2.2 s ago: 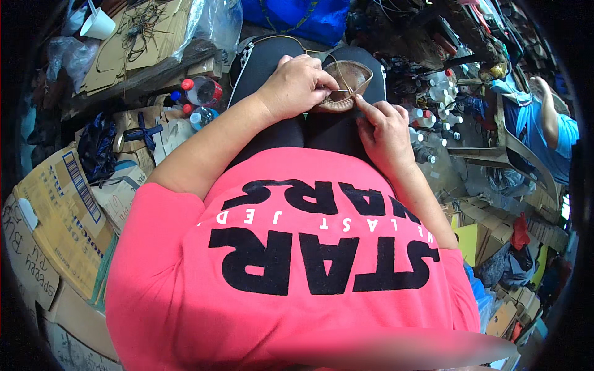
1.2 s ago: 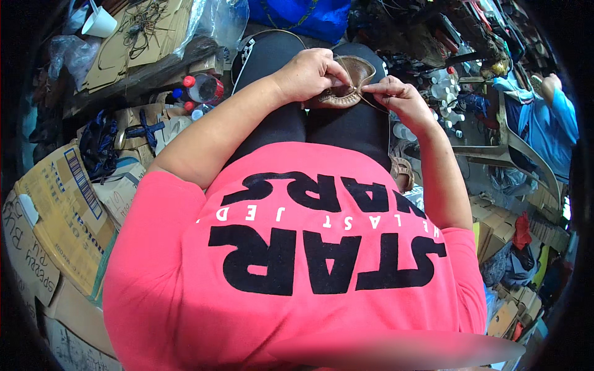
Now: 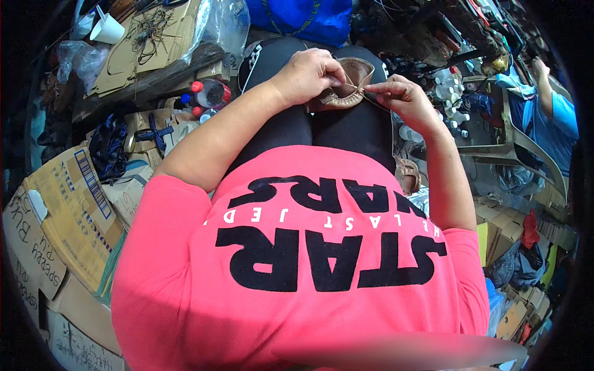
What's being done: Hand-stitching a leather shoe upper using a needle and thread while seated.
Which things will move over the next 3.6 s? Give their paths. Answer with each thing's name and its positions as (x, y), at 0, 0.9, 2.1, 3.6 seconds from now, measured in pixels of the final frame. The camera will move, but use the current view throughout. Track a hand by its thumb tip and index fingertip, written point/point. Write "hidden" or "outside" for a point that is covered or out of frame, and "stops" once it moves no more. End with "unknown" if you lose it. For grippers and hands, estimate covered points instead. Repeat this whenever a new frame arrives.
left hand: (337, 84)/(343, 80) (347, 85)/(345, 80) (268, 62)/(270, 60) (205, 66)/(204, 75)
right hand: (378, 101)/(367, 88) (365, 85)/(369, 84) (411, 92)/(409, 92) (419, 100)/(421, 109)

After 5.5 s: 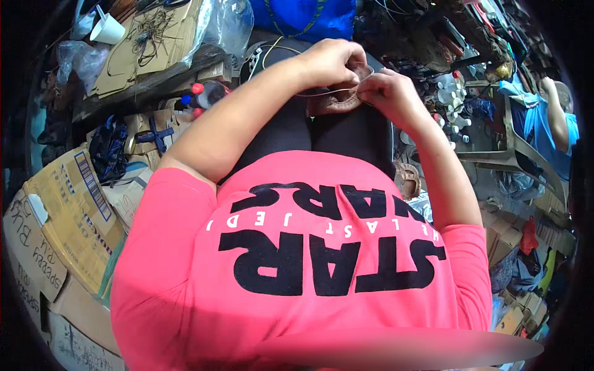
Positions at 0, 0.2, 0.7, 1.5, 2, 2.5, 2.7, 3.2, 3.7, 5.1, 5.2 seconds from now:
brown leather shoe upper: (340, 93) (342, 86) (342, 86) (355, 87) (344, 94) stops
tan stitching thread: (341, 90) (344, 91) (353, 85) (368, 98) (360, 90) (367, 107) (367, 108) (361, 102) (366, 104) (356, 95) (356, 95)
metal sewing needle: hidden hidden hidden hidden hidden (400, 103) (375, 98) (366, 97) (367, 94) (361, 96) (361, 96)
left hand: (353, 78)/(358, 64) (309, 98)/(308, 85) (317, 22)/(302, 51) (346, 111)/(344, 98) (361, 86)/(361, 76) (364, 89)/(364, 84) (357, 88)/(365, 87) (350, 87)/(366, 89) (356, 92)/(366, 89) (333, 89)/(342, 86) (332, 90)/(341, 87)
right hand: (367, 96)/(362, 89) (374, 101)/(376, 99) (422, 68)/(417, 89) (362, 83)/(374, 83) (362, 101)/(374, 104) (401, 120)/(412, 130) (390, 113)/(385, 103) (381, 107)/(374, 98) (378, 105)/(370, 95) (384, 109)/(366, 95) (385, 107)/(366, 95)

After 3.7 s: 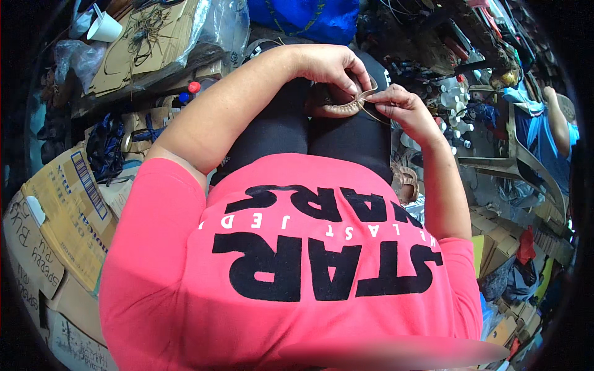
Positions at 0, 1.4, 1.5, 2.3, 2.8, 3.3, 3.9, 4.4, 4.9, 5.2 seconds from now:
brown leather shoe upper: (341, 96) (342, 94) (342, 93) (344, 92) (344, 91) (353, 92) (339, 91) stops
tan stitching thread: (364, 108) (355, 98) (354, 98) (354, 97) (357, 94) (367, 95) (352, 92) stops
left hand: (354, 95)/(365, 92) (330, 91)/(340, 88) (330, 92)/(339, 89) (334, 96)/(343, 91) (336, 91)/(333, 86) (348, 94)/(347, 90) (290, 84)/(295, 82) (314, 104)/(310, 102) (169, 26)/(169, 7) (300, 83)/(296, 81)
right hand: (377, 109)/(368, 98) (383, 113)/(365, 99) (385, 111)/(365, 99) (370, 110)/(363, 95) (371, 98)/(375, 98) (405, 85)/(408, 81) (400, 103)/(395, 99) (381, 101)/(371, 97) (453, 153)/(456, 138) (379, 112)/(379, 119)

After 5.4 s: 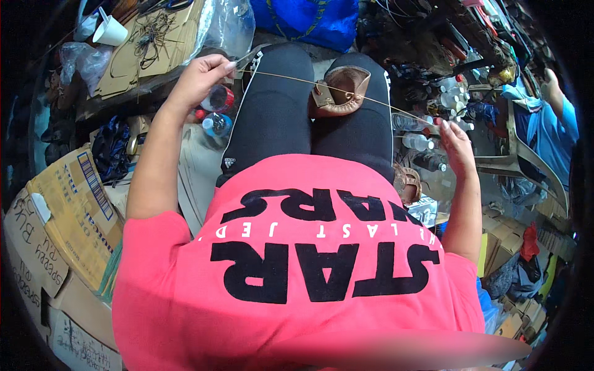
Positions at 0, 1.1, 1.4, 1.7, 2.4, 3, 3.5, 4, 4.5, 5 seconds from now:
tan stitching thread: (349, 93) (356, 98) (354, 100) (352, 97) (352, 88) (349, 88) (372, 107) (373, 110) (372, 111) (364, 105)
left hand: (237, 63)/(235, 73) (354, 97)/(361, 93) (348, 101)/(358, 96) (348, 83)/(354, 67) (322, 30)/(316, 59) (296, 30)/(296, 48) (340, 117)/(340, 105) (362, 90)/(362, 82) (368, 99)/(363, 92) (358, 93)/(365, 93)
right hand: (440, 120)/(435, 125) (373, 109)/(370, 102) (375, 102)/(365, 98) (367, 99)/(366, 96) (424, 73)/(417, 97) (436, 121)/(426, 114) (357, 89)/(364, 89) (411, 124)/(413, 116) (389, 129)/(401, 133) (382, 114)/(376, 104)

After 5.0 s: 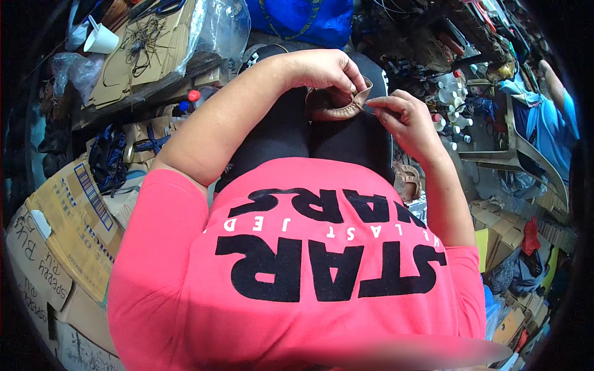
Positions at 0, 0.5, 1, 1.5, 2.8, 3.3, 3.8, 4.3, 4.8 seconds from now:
tan stitching thread: (361, 106) (360, 105) (364, 106) (343, 93) (356, 100) stops
left hand: (355, 93)/(363, 93) (356, 93)/(364, 95) (354, 98)/(366, 96) (319, 72)/(347, 62) (331, 93)/(341, 90) (332, 97)/(344, 93) (339, 98)/(349, 95) (342, 99)/(348, 93) (334, 96)/(332, 90)
right hand: (380, 114)/(373, 105) (374, 110)/(370, 101) (379, 108)/(370, 101) (377, 116)/(368, 103) (381, 110)/(366, 101) (378, 111)/(365, 101) (377, 111)/(365, 101) (370, 109)/(364, 96) (377, 100)/(382, 99)

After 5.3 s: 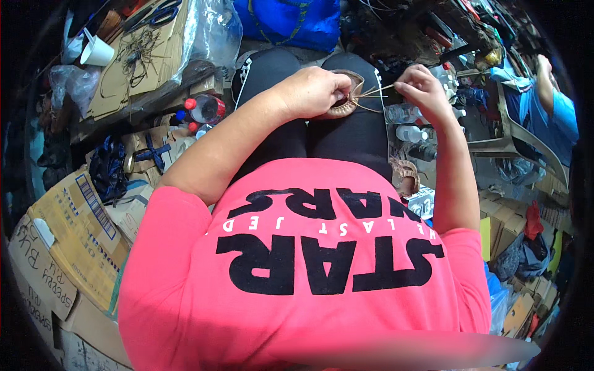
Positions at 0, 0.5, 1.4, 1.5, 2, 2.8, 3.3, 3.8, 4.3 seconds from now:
brown leather shoe upper: (344, 96) (336, 96) (333, 93) stops
tan stitching thread: (363, 95) (348, 100) (339, 94) (344, 96) (338, 93) (351, 96) (344, 98) (340, 96) (335, 92)
left hand: (341, 98)/(342, 94) (313, 101)/(314, 96) (74, 77)/(70, 80) (71, 81)/(66, 83) (258, 82)/(253, 88) (347, 94)/(344, 87) (342, 98)/(353, 95) (340, 94)/(354, 85) (281, 73)/(281, 68)
right hand: (399, 87)/(402, 87) (376, 103)/(372, 100) (482, 150)/(482, 148) (487, 172)/(490, 170) (387, 105)/(388, 113) (368, 95)/(365, 89) (368, 108)/(361, 100) (362, 99)/(352, 94) (371, 91)/(374, 86)

